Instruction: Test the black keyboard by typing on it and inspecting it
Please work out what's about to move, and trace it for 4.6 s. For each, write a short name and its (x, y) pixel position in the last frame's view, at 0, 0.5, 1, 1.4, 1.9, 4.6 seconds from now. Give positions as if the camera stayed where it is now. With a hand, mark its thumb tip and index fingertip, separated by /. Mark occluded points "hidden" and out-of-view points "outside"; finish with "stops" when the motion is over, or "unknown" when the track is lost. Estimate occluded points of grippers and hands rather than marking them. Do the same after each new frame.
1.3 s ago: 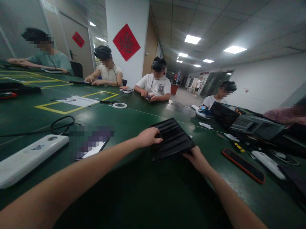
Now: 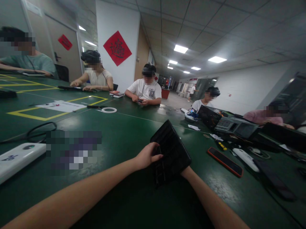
black keyboard: (170, 153) (172, 155) (168, 155) (168, 155) (168, 155) (102, 120)
left hand: (162, 156)/(160, 148) (162, 160)/(161, 149) (149, 144)/(151, 143) (154, 148)/(154, 147) (159, 152)/(157, 152) (105, 122)/(98, 121)

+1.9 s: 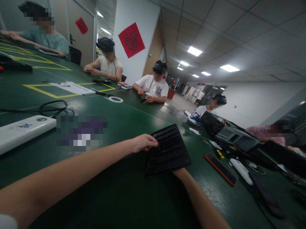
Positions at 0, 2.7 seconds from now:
black keyboard: (168, 151) (109, 107)
left hand: (160, 146)/(157, 146) (111, 109)/(105, 107)
right hand: (164, 153)/(161, 147) (182, 153)/(183, 147)

